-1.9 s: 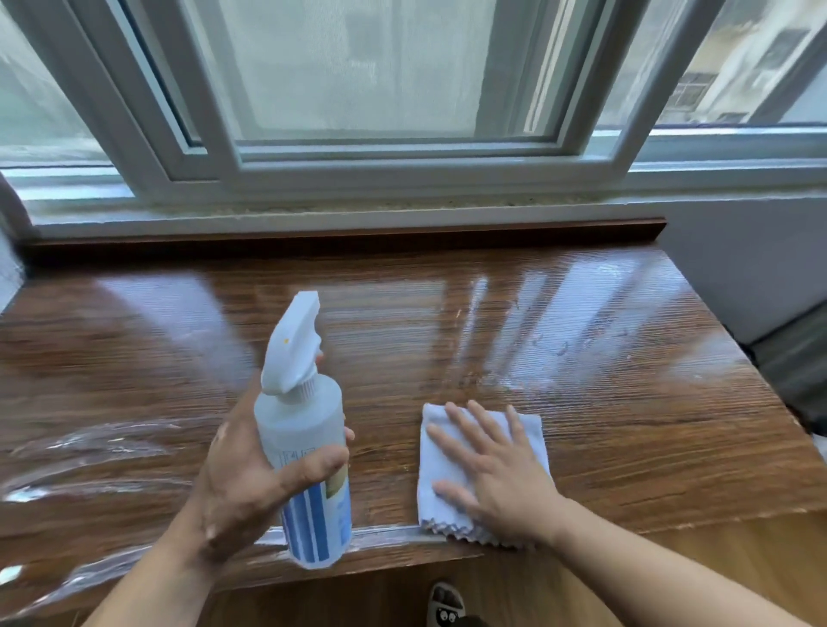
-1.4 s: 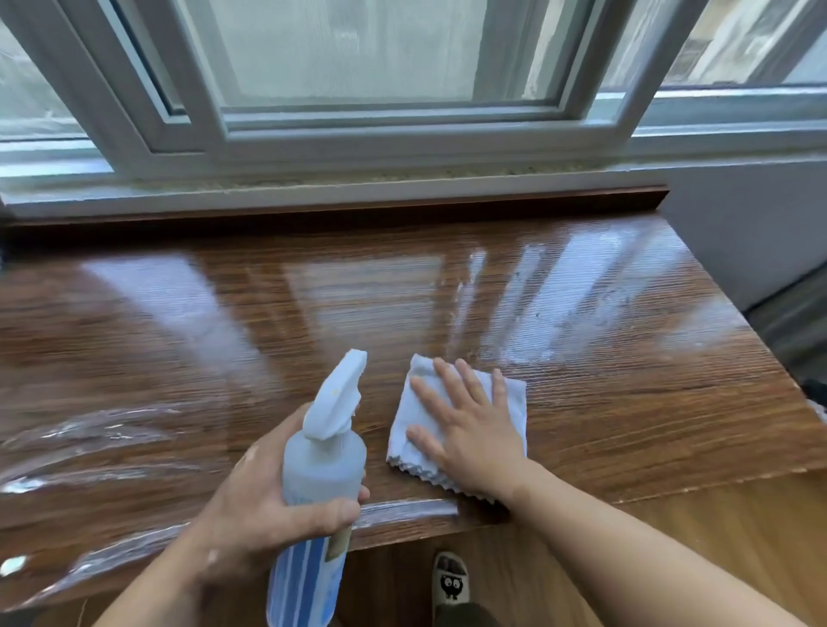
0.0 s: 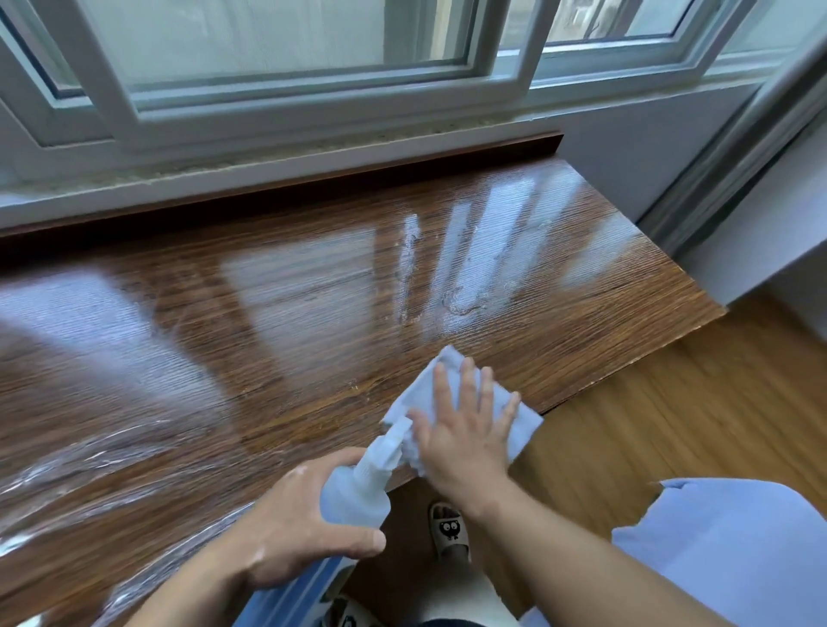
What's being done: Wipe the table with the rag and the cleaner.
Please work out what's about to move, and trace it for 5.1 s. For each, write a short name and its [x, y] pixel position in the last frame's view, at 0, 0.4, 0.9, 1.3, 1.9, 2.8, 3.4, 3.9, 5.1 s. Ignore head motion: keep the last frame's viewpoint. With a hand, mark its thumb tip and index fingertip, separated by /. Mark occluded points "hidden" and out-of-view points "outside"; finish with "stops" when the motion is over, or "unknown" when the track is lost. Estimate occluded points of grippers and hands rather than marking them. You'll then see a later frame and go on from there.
spray bottle of blue cleaner: [333, 537] [316, 545] [293, 585] [262, 611] [246, 609] outside outside outside outside
white folded rag: [463, 416] [523, 340] [505, 357] [411, 412] [410, 412] [387, 289] [396, 417] [333, 329] [365, 416]
left hand: [385, 543]/[394, 463] [369, 551]/[375, 462] [338, 591]/[351, 513] [309, 613]/[319, 544] [295, 604]/[311, 526] [361, 611]/[345, 548] outside/[300, 564] outside/[268, 552] outside/[272, 585]
right hand: [418, 409]/[442, 374] [488, 309]/[513, 290] [468, 332]/[496, 307] [366, 399]/[387, 351] [360, 411]/[378, 363] [349, 292]/[353, 257] [342, 454]/[343, 385] [265, 345]/[296, 295] [313, 463]/[310, 385]

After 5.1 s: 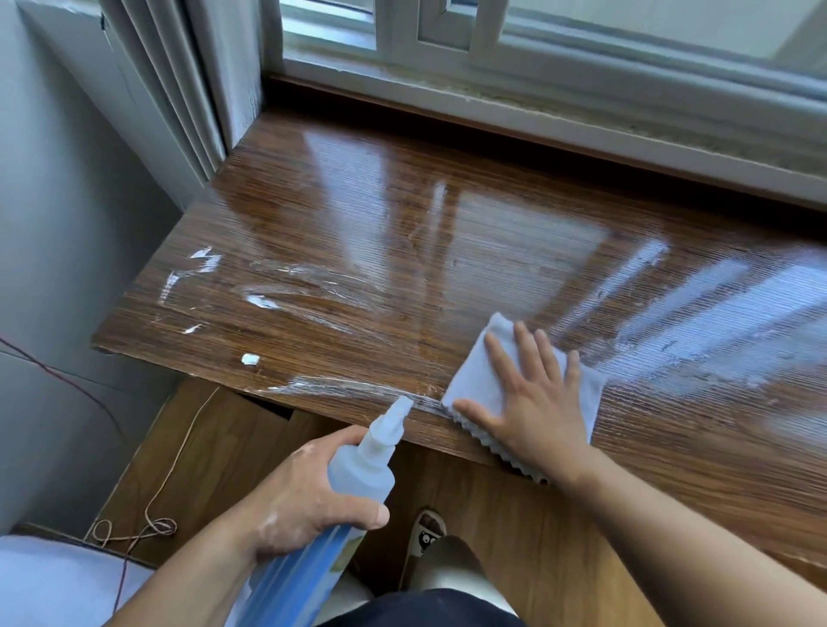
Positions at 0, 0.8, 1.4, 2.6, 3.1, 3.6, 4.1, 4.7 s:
spray bottle of blue cleaner: [333, 517] [285, 496] [273, 492] [259, 473] [234, 489] [205, 476] [180, 466] [161, 422]
white folded rag: [523, 394] [474, 383] [476, 296] [429, 399] [431, 406] [452, 296] [407, 365] [359, 374]
left hand: [383, 520]/[391, 458] [329, 500]/[339, 444] [320, 497]/[335, 430] [293, 491]/[319, 413] [264, 510]/[286, 445] [235, 494]/[271, 421] [196, 496]/[248, 435] [181, 447]/[230, 385]
right hand: [460, 397]/[491, 336] [408, 387]/[440, 328] [415, 283]/[458, 250] [367, 386]/[414, 337] [369, 407]/[409, 348] [392, 266]/[444, 242] [349, 345]/[400, 301] [293, 356]/[354, 312]

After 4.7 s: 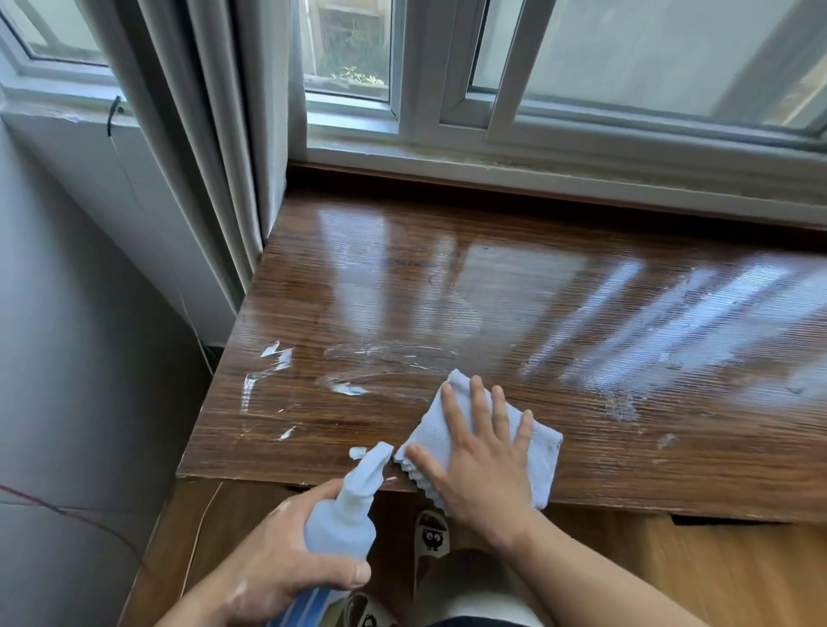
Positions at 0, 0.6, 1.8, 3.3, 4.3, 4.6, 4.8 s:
spray bottle of blue cleaner: [331, 549] [370, 462] [322, 464] [309, 466] [305, 484] [304, 487] [307, 493]
white folded rag: [481, 445] [485, 384] [475, 352] [453, 397] [430, 395] [399, 324] [389, 306]
left hand: [370, 572]/[378, 488] [415, 463]/[410, 410] [362, 459]/[353, 416] [357, 449]/[341, 399] [346, 444]/[334, 396] [343, 448]/[331, 404] [347, 452]/[336, 411]
right hand: [413, 441]/[450, 383] [433, 387]/[440, 345] [427, 363]/[427, 322] [405, 427]/[398, 376] [391, 434]/[366, 387] [353, 343]/[348, 303] [341, 318]/[340, 282]

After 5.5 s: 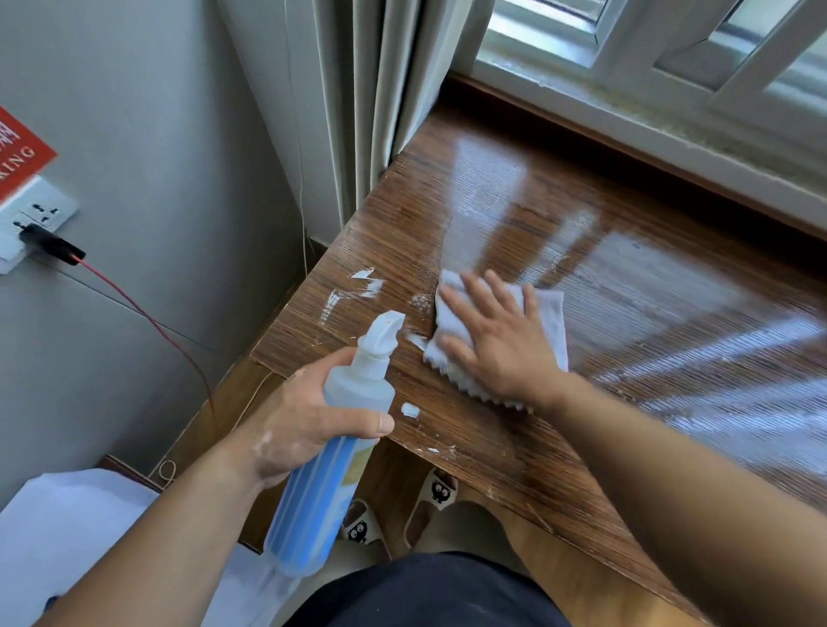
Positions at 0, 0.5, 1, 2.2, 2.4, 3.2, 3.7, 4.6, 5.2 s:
spray bottle of blue cleaner: [339, 443] [333, 461] [342, 469] [272, 530] [259, 514] [233, 468] [254, 419] [270, 413] [261, 397]
white folded rag: [498, 336] [481, 375] [482, 302] [524, 470] [464, 422] [459, 413] [458, 356] [438, 251] [448, 319]
left hand: [390, 428]/[390, 381] [384, 443]/[388, 386] [394, 455]/[399, 391] [320, 548]/[355, 480] [306, 528]/[341, 462] [282, 460]/[307, 402] [306, 399]/[321, 355] [318, 389]/[319, 342] [311, 372]/[321, 331]
right hand: [444, 330]/[448, 285] [450, 406]/[413, 377] [437, 297]/[426, 264] [471, 454]/[481, 408] [409, 413]/[424, 366] [403, 401]/[419, 357] [402, 348]/[419, 305] [390, 248]/[384, 216] [397, 318]/[397, 282]

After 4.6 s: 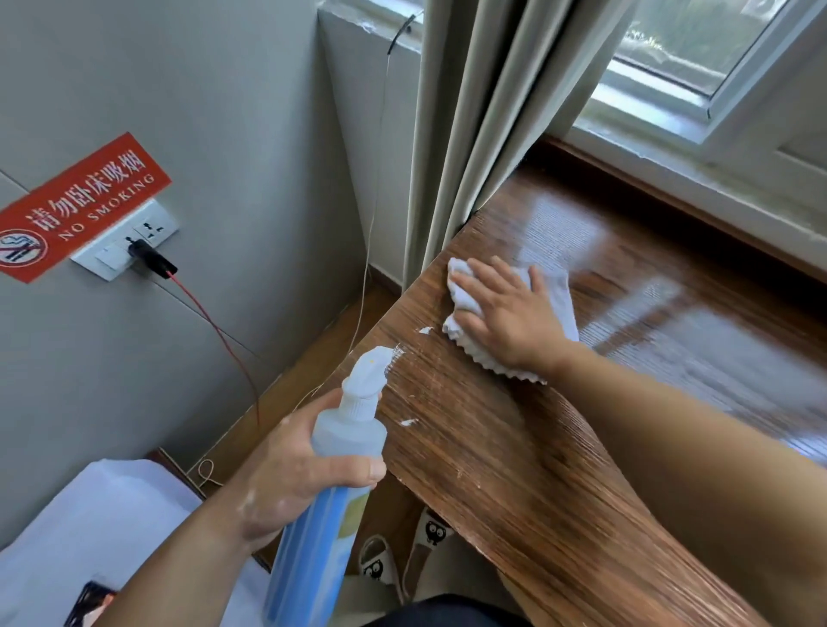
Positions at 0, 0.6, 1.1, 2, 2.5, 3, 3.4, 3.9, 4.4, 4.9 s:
spray bottle of blue cleaner: [332, 489] [327, 472] [293, 482] [252, 494] [236, 480] [251, 476] [254, 465] [332, 383] [466, 346] [486, 388]
white folded rag: [510, 317] [515, 394] [523, 306] [503, 286] [403, 426] [528, 546] [508, 533] [466, 375] [565, 306] [746, 506]
left hand: [384, 473]/[387, 414] [381, 457]/[392, 405] [346, 477]/[363, 428] [300, 493]/[326, 426] [281, 490]/[313, 420] [287, 491]/[339, 414] [282, 502]/[347, 426] [374, 397]/[411, 343] [522, 358]/[520, 320] [532, 421]/[561, 357]
right hand: [462, 308]/[458, 274] [460, 384]/[464, 344] [476, 283]/[489, 251] [459, 264]/[468, 235] [337, 441]/[329, 393] [464, 534]/[468, 475] [459, 488]/[486, 442] [410, 340]/[429, 307] [524, 270]/[546, 244] [713, 441]/[761, 427]

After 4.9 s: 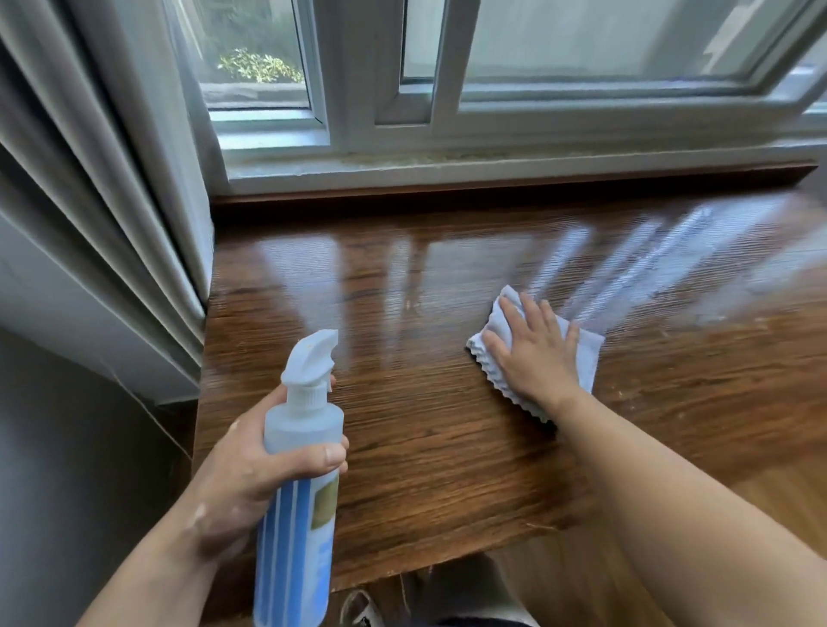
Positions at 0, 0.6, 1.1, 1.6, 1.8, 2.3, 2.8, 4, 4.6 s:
spray bottle of blue cleaner: [300, 474] [262, 593] [273, 606] [455, 525] [587, 465] outside [819, 233] [791, 146] [785, 151]
white folded rag: [534, 353] [469, 481] [465, 483] [534, 474] [612, 447] [755, 399] [812, 336] [790, 222] [819, 214]
left hand: [349, 469]/[344, 386] [306, 618]/[330, 482] outside/[340, 505] [523, 557]/[508, 445] [683, 501]/[626, 392] outside outside outside/[784, 110] [806, 229]/[798, 220]
right hand: [491, 331]/[505, 299] [501, 449]/[540, 388] [499, 488]/[496, 443] [575, 468]/[569, 427] [656, 445]/[647, 402] [801, 400]/[785, 356] outside [826, 213]/[803, 187] outside

